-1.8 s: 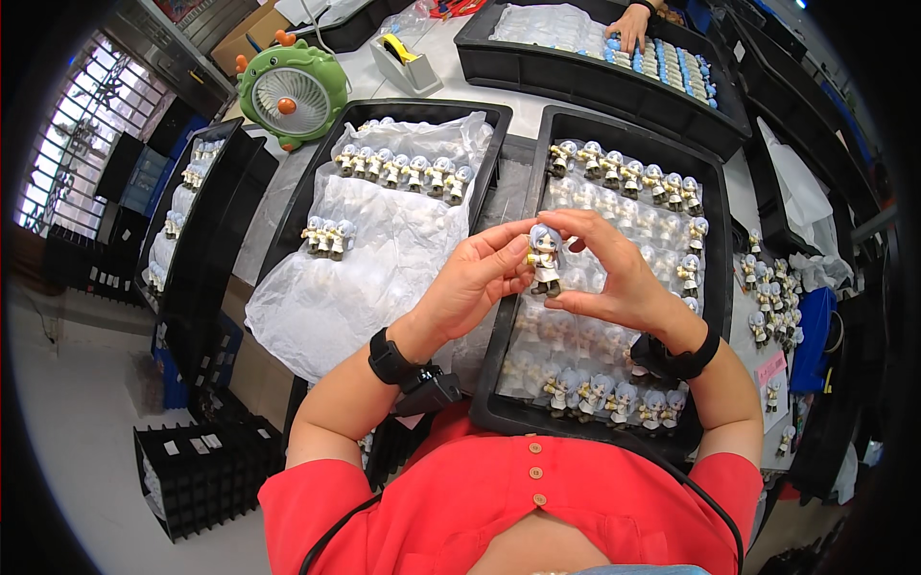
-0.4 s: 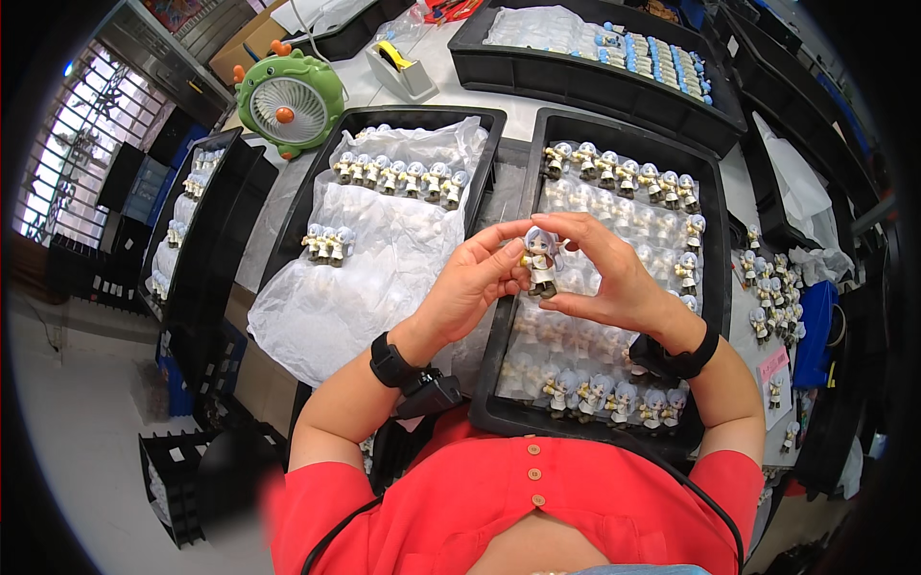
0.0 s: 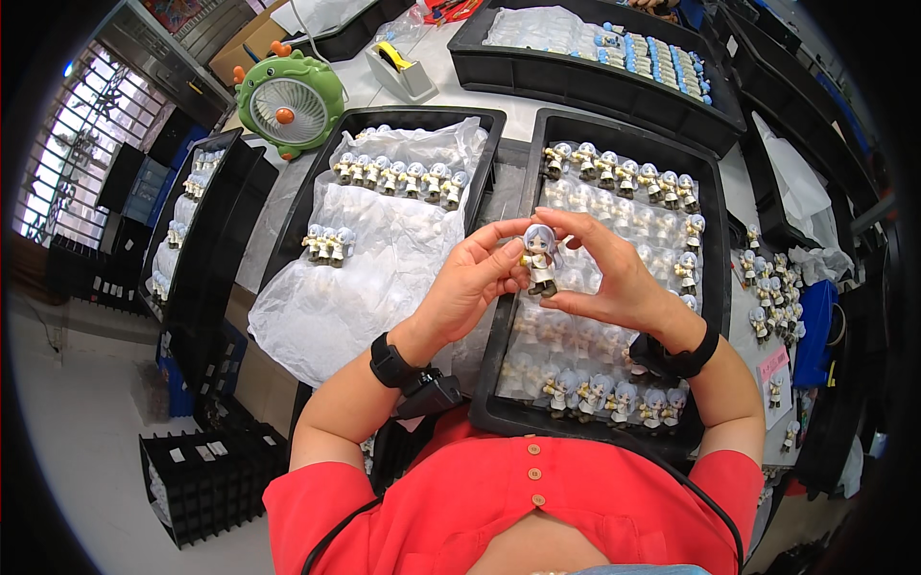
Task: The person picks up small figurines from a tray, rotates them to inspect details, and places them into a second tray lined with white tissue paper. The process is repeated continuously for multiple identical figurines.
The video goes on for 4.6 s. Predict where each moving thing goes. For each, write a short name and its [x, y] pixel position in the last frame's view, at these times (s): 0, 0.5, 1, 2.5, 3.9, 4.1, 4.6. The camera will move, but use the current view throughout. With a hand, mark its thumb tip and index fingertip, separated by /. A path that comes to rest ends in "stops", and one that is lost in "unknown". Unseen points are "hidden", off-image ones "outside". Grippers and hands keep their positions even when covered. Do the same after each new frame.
left hand: [513, 241]/[531, 223] [513, 240]/[531, 223] [512, 240]/[531, 224] [510, 239]/[533, 222] [549, 277]/[550, 235] [546, 273]/[552, 235] [531, 255]/[559, 235]
right hand: [553, 303]/[542, 212] [552, 301]/[544, 206] [552, 302]/[547, 205] [551, 301]/[549, 201] [545, 297]/[542, 211] [543, 301]/[539, 213] [540, 306]/[550, 192]

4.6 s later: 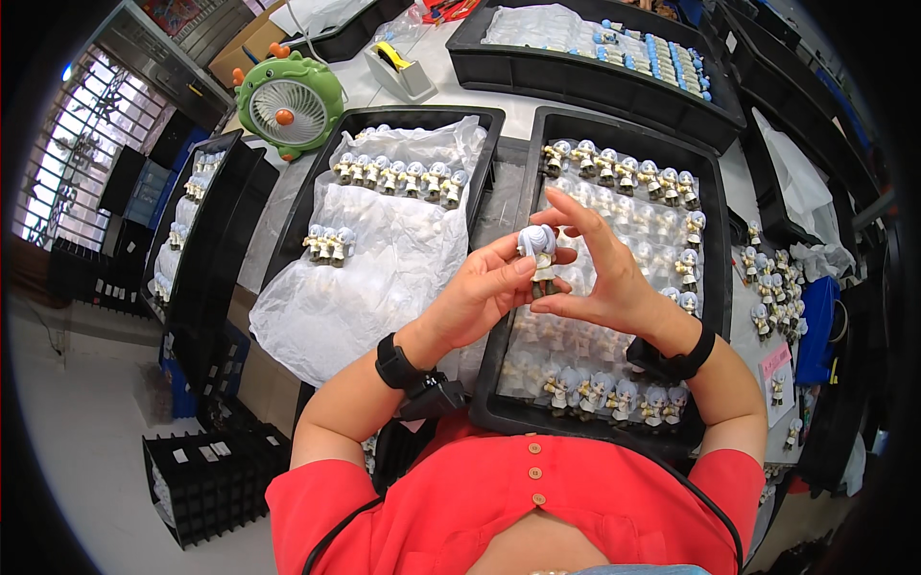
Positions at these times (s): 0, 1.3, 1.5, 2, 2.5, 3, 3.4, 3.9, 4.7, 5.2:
blue-haired figurine in white robe: [540, 259] [537, 257] [540, 255] [361, 241] [365, 242] [361, 248] stops
blue-haired figurine in white robe: hidden hidden hidden hidden hidden [666, 317] [639, 295] [597, 263] [521, 248] [514, 246]
left hand: [530, 253]/[558, 233] [521, 244]/[554, 223] [529, 245]/[547, 222] [382, 237]/[363, 219] [373, 248]/[356, 233] [405, 233]/[397, 210] [654, 306]/[672, 282] [562, 262]/[570, 227] [547, 269]/[543, 212] [539, 259]/[541, 207]
right hand: [540, 304]/[548, 189] [540, 308]/[554, 183] [547, 301]/[558, 183] [558, 267]/[573, 169] [567, 251]/[578, 165] [627, 189]/[654, 125] [617, 208]/[641, 142] [591, 220]/[596, 171] [547, 268]/[546, 215] [548, 295]/[545, 212]

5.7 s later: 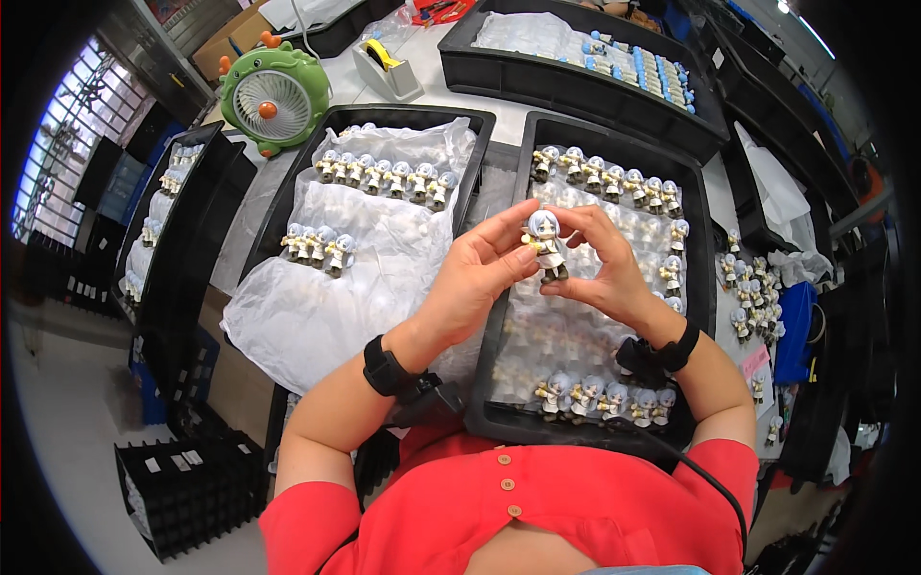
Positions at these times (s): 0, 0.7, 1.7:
left hand: [535, 248]/[536, 203] [526, 237]/[534, 207] [523, 237]/[541, 221]

